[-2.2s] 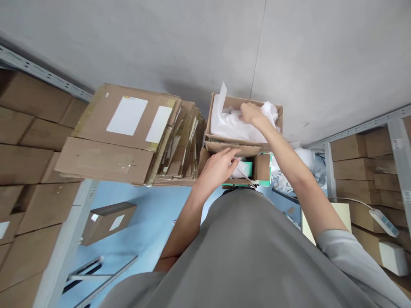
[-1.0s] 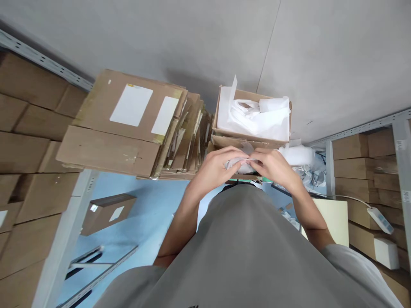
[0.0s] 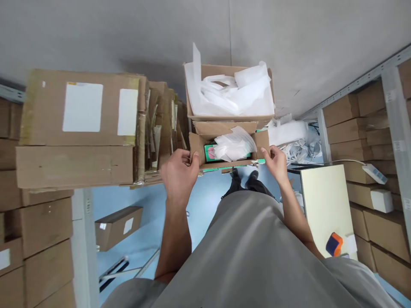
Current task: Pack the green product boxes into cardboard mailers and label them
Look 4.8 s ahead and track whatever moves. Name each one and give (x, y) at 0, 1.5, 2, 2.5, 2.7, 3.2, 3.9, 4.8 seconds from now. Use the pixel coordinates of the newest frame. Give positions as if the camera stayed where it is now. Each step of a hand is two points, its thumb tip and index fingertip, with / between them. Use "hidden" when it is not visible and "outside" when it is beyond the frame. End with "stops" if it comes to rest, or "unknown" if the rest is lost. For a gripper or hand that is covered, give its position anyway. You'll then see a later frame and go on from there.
small cardboard mailer box: (229, 147) (343, 211) (340, 210) (339, 210) (336, 208) (333, 209) stops
white foam wrap sheet: (234, 145) (234, 145) (339, 205) (346, 213) (346, 213) hidden hidden hidden
left hand: (195, 154)/(191, 159) (332, 196)/(331, 194) (333, 196)/(332, 195) (326, 206)/(330, 197) (327, 200)/(333, 194) (326, 196)/(329, 195) (326, 194)/(325, 192) (327, 195)/(326, 194)
right hand: (262, 148)/(266, 157) (348, 225)/(345, 223) (334, 208)/(332, 205) (345, 224)/(342, 223) (327, 217)/(331, 214) (330, 220)/(335, 217) (335, 221)/(330, 218) (336, 223)/(330, 220)

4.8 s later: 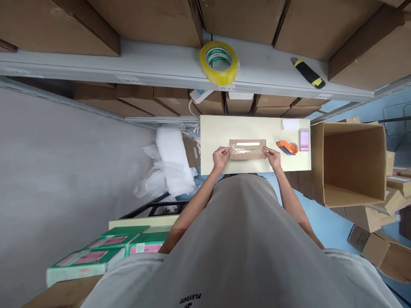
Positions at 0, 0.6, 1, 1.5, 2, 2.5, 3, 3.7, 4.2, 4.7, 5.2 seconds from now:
orange and blue tape dispenser: (287, 147) (287, 147) (287, 147) (287, 146) (272, 136) (253, 137) (243, 144) (248, 149) (259, 154) (258, 150) (252, 148)
left hand: (231, 150)/(232, 149) (232, 150)/(230, 149) (232, 149)/(231, 149) (241, 146)/(242, 141) (265, 147)/(263, 147) (249, 153)/(251, 150) (231, 135)/(234, 130) (240, 140)/(238, 142) (235, 149)/(233, 152) (227, 151)/(227, 152) (228, 149)/(227, 150)
right hand: (263, 149)/(262, 149) (264, 150)/(263, 149) (265, 151)/(263, 150) (283, 148)/(285, 146) (275, 144)/(270, 144) (249, 145)/(247, 147) (244, 154)/(243, 144) (249, 158)/(251, 156) (262, 160)/(265, 160) (261, 157)/(266, 155) (253, 154)/(262, 151)

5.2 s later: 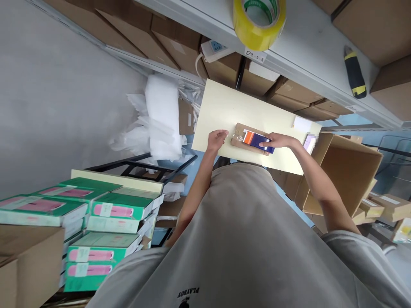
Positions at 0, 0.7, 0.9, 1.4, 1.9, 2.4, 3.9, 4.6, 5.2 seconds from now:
small cardboard mailer box: (251, 139) (255, 140) (256, 140) (258, 141) (258, 141) (268, 145) (258, 142) (256, 141) (252, 133)
orange and blue tape dispenser: (258, 141) (259, 141) (267, 144) (292, 153) (290, 148) (288, 142) (283, 146) stops
left hand: (229, 133)/(228, 134) (239, 134)/(234, 135) (237, 134)/(234, 135) (236, 134)/(233, 133) (235, 134)/(232, 134) (249, 133)/(249, 126) (238, 139)/(232, 131) (237, 136)/(236, 135) (226, 141)/(230, 135)
right hand: (257, 149)/(266, 148) (256, 149)/(262, 148) (266, 152)/(272, 153) (289, 159)/(296, 163) unknown

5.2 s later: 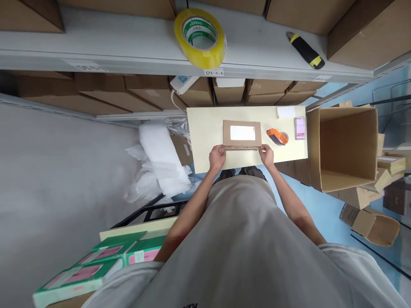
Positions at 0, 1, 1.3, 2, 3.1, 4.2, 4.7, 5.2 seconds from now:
orange and blue tape dispenser: (277, 137) (276, 133) (274, 135) (280, 149) (279, 151) (269, 144) (264, 150) (271, 153)
left hand: (223, 152)/(224, 146) (236, 158)/(233, 151) (265, 157)/(264, 153) (271, 154)/(265, 148) (256, 158)/(255, 159) (239, 144)/(232, 147) (247, 139)/(235, 139) (245, 139)/(229, 139)
right hand: (260, 147)/(258, 145) (274, 138)/(275, 133) (273, 140)/(270, 138) (281, 157)/(275, 150) (282, 157)/(284, 152) (271, 149)/(273, 144) (266, 156)/(267, 152) (275, 158)/(275, 152)

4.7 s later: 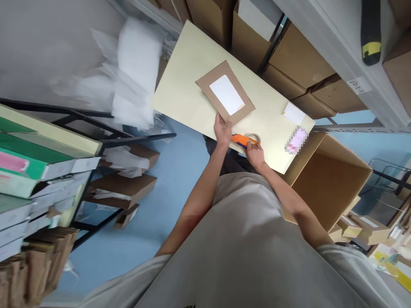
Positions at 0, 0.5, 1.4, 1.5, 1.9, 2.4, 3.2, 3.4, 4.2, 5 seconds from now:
small cardboard mailer box: (225, 94) (227, 96) (229, 98) (230, 100) (230, 101) (234, 102) (228, 105) (229, 107) (223, 104) (226, 102)
orange and blue tape dispenser: (245, 141) (250, 149) (244, 124) (232, 126) (249, 135) (260, 120) (261, 138) (256, 135) (264, 129) (260, 133)
left hand: (233, 114)/(221, 106) (231, 112)/(215, 102) (216, 107)/(217, 87) (223, 102)/(221, 83) (229, 100)/(224, 83) (235, 101)/(231, 85) (236, 126)/(240, 111) (235, 128)/(241, 114) (230, 134)/(238, 119) (234, 134)/(234, 111)
right hand: (243, 148)/(247, 147) (251, 157)/(255, 152) (248, 131)/(247, 126) (239, 133)/(236, 127) (254, 141)/(253, 136) (261, 128)/(263, 123) (261, 145)/(264, 139) (253, 138)/(256, 135) (259, 134)/(263, 132) (240, 139)/(245, 136)

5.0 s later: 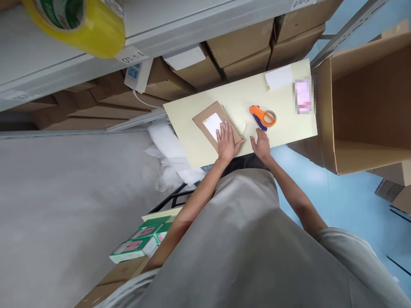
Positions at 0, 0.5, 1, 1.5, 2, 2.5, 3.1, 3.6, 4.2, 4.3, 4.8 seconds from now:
small cardboard mailer box: (217, 127) (217, 124) (217, 125) (217, 127) (216, 129) (216, 129) (216, 129) (222, 127) (231, 125) (231, 123) (233, 129)
orange and blue tape dispenser: (263, 117) (263, 117) (263, 117) (263, 117) (263, 114) (252, 88) outside stops
left hand: (243, 139)/(230, 122) (244, 138)/(230, 122) (241, 139)/(231, 122) (242, 136)/(231, 121) (251, 133)/(247, 114) (247, 113)/(247, 97) (206, 84)/(203, 63) (201, 121)/(202, 118) (229, 143)/(218, 132) (226, 143)/(216, 133) (219, 133)/(218, 139)
right hand: (251, 137)/(254, 131) (253, 125)/(253, 122) (236, 127)/(235, 126) (236, 125)/(235, 126) (258, 126)/(263, 118) (256, 102)/(257, 98) outside (237, 148)/(238, 144) (247, 135)/(248, 124) (248, 132)/(249, 121) (245, 124)/(252, 125)

